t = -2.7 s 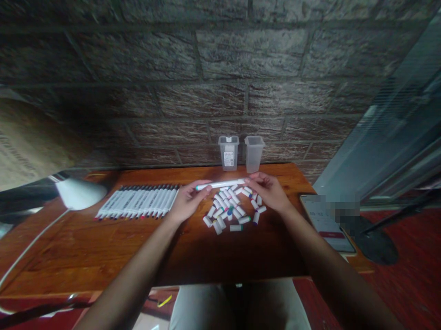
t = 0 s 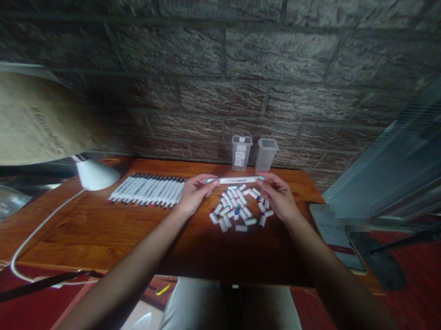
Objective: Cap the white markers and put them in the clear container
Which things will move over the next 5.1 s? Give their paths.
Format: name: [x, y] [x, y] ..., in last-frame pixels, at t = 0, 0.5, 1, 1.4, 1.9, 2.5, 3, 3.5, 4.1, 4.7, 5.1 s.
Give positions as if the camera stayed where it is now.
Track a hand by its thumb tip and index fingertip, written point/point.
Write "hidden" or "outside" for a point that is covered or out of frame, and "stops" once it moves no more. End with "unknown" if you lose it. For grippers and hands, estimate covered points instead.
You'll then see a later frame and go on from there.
white marker with teal ends: [235, 181] [227, 181] [258, 172] [257, 124] [241, 144] [247, 151] [246, 155] [245, 163] stops
clear plastic container: [265, 156] [265, 156] [265, 156] [265, 156] [265, 156] [265, 156] [265, 156] [265, 156] [262, 160] [268, 159] [280, 163]
left hand: [218, 183]/[217, 178] [210, 176]/[214, 176] [202, 170]/[215, 167] [202, 172]/[216, 171] stops
right hand: [259, 183]/[257, 176] [247, 193]/[247, 191] [246, 187]/[246, 181] [247, 126]/[251, 126] [236, 143]/[239, 142] [243, 149]/[246, 153] [243, 152]/[244, 155] [241, 154]/[240, 155] [253, 143]/[251, 146] [270, 149]/[271, 151] [293, 151]/[289, 150]

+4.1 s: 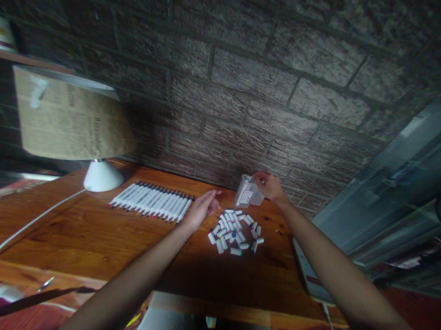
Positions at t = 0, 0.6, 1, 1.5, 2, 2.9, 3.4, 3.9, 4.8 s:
clear plastic container: [260, 192] [263, 190] [273, 196] [272, 193] stops
white marker with dark tips: [185, 210] [185, 210] [185, 210] [185, 210] [185, 210] [185, 210] [185, 210] [185, 210] [196, 206]
left hand: [215, 191]/[222, 193] [216, 191]/[222, 193] [216, 192]/[222, 194] [216, 192]/[222, 194] [217, 192]/[223, 194] [218, 193]/[223, 195] [220, 194]/[224, 197] [224, 208]/[225, 204] [198, 208]/[191, 210]
right hand: [256, 177]/[253, 178] [266, 183]/[267, 185] [284, 189]/[281, 187] [284, 190]/[281, 188] [278, 189]/[277, 181] [255, 190]/[252, 188] [256, 190]/[254, 187] [259, 206]/[255, 206] [250, 212]/[246, 219]

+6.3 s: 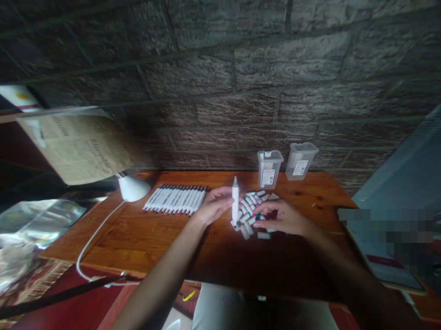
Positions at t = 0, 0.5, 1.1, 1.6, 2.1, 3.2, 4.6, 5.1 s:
white marker with dark tips: [235, 203] [235, 199] [234, 199] [244, 200] [249, 200] [272, 194] [264, 198] [266, 196]
left hand: [234, 202]/[236, 192] [232, 196]/[234, 186] [231, 195]/[230, 187] [243, 200]/[241, 192] [248, 203]/[246, 197] [242, 201]/[242, 202] [246, 208]/[245, 207] [244, 203]/[245, 204]
right hand: [255, 227]/[253, 219] [256, 226]/[255, 221] [256, 228]/[254, 221] [260, 207]/[260, 202] [252, 213]/[257, 209] [267, 205]/[264, 199] [262, 209]/[260, 203] [264, 208]/[262, 201]

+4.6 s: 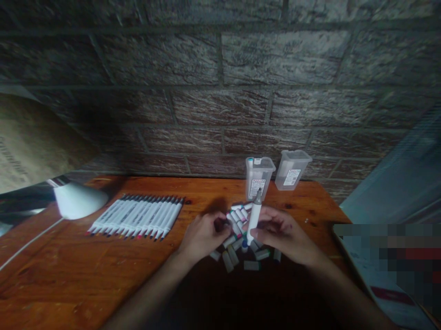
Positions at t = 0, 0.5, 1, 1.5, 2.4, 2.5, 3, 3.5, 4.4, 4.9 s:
white marker with dark tips: [254, 218] [257, 217] [263, 213] [278, 213] [268, 222] [265, 220] [286, 214] [285, 222] [292, 213] [295, 208]
white marker cap: [228, 223] [226, 219] [215, 209] [223, 210] [231, 217] [232, 218] [225, 216] [227, 217] [238, 227] [232, 219]
left hand: [231, 227]/[231, 224] [228, 221]/[230, 221] [214, 204]/[218, 204] [220, 206]/[222, 201] [230, 217]/[230, 207] [230, 218]/[230, 207] [223, 216]/[224, 204] [224, 217]/[226, 205] [235, 228]/[238, 217] [229, 219]/[230, 209]
right hand: [252, 235]/[249, 225] [254, 235]/[251, 223] [265, 220]/[255, 209] [264, 218]/[258, 209] [251, 225]/[246, 222] [251, 225]/[248, 222] [268, 214]/[266, 215] [264, 224]/[260, 219] [272, 213]/[270, 212] [275, 207]/[273, 210]

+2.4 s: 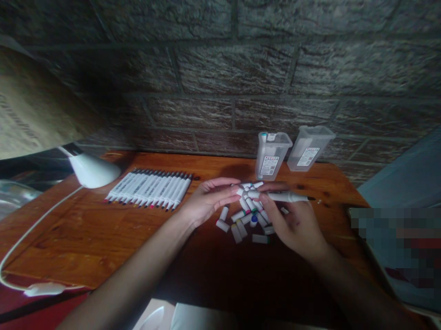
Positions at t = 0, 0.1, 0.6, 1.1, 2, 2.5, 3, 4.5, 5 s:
white marker with dark tips: [281, 197] [278, 195] [302, 190] [302, 197] [310, 189] [314, 183] [306, 177] [298, 185] [303, 181]
white marker cap: [240, 192] [241, 193] [234, 190] [236, 191] [248, 201] [242, 193] [230, 183] [230, 191] [231, 193]
left hand: [240, 191]/[239, 182] [240, 192]/[239, 183] [232, 189]/[234, 178] [234, 191]/[236, 179] [245, 202]/[249, 192] [239, 192]/[240, 183] [230, 180]/[229, 181] [230, 197]/[227, 185] [228, 197]/[228, 186]
right hand: [262, 200]/[257, 197] [262, 199]/[258, 197] [282, 189]/[280, 191] [278, 199]/[273, 194] [287, 188]/[284, 188] [291, 182]/[287, 186] [300, 169]/[291, 186] [282, 184]/[278, 197] [288, 175]/[282, 196]

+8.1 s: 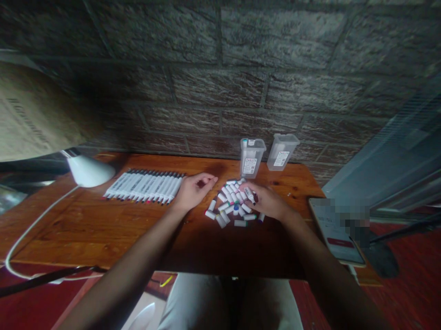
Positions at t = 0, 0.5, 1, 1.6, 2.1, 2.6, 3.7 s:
white marker with dark tips: [249, 192] [251, 189] [252, 185] [253, 184] [262, 174] [255, 180] [253, 181]
left hand: [216, 181]/[216, 180] [217, 182]/[217, 181] [227, 193]/[229, 184] [227, 194]/[228, 185] [223, 185]/[223, 179] stops
right hand: [247, 203]/[239, 191] [247, 197]/[241, 186] [241, 195]/[240, 183] [237, 194]/[240, 182] [259, 172]/[250, 176] [256, 171]/[248, 181] [254, 172]/[247, 182]

